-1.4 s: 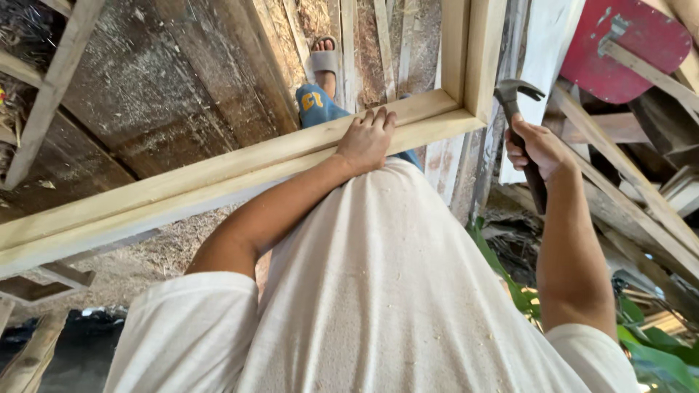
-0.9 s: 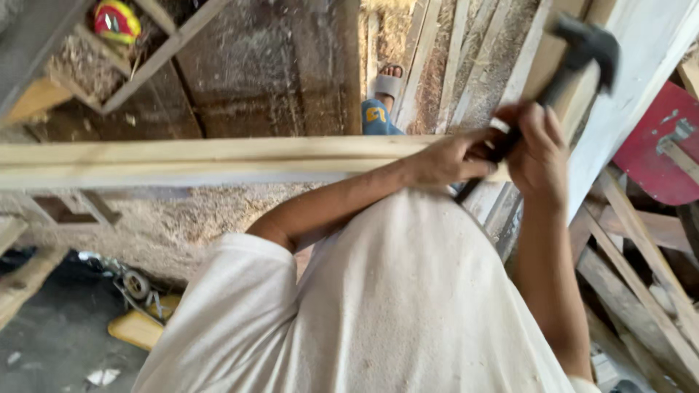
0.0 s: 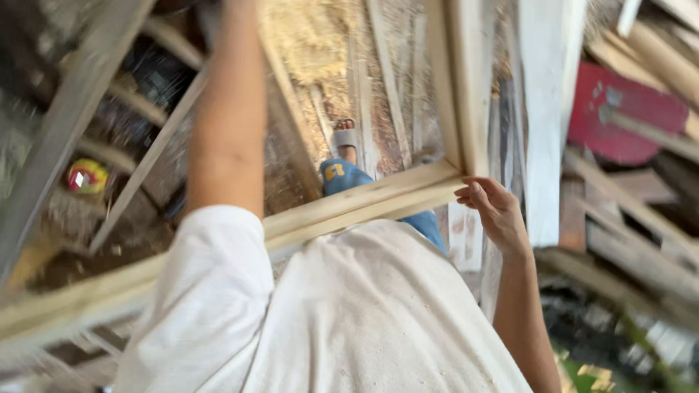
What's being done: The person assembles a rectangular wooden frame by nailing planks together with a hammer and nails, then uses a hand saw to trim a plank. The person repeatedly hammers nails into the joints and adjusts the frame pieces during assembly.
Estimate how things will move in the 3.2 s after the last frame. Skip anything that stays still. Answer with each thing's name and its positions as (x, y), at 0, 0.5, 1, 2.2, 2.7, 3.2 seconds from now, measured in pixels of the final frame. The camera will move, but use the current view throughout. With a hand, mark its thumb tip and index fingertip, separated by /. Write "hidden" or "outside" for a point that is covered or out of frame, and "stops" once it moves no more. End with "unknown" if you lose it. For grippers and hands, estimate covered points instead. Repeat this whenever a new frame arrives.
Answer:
black claw hammer: (267, 156) (189, 163) (189, 163) (189, 163) (189, 163) hidden
rectangular wooden frame: (311, 218) hidden hidden (268, 216) stops
yellow-handled hand saw: hidden hidden hidden (533, 249) (491, 237) (502, 249)
right hand: (475, 187)/(465, 183) (490, 255)/(479, 252) (540, 221)/(536, 212) (550, 271)/(559, 248) (531, 267)/(528, 242) (541, 271)/(525, 244)

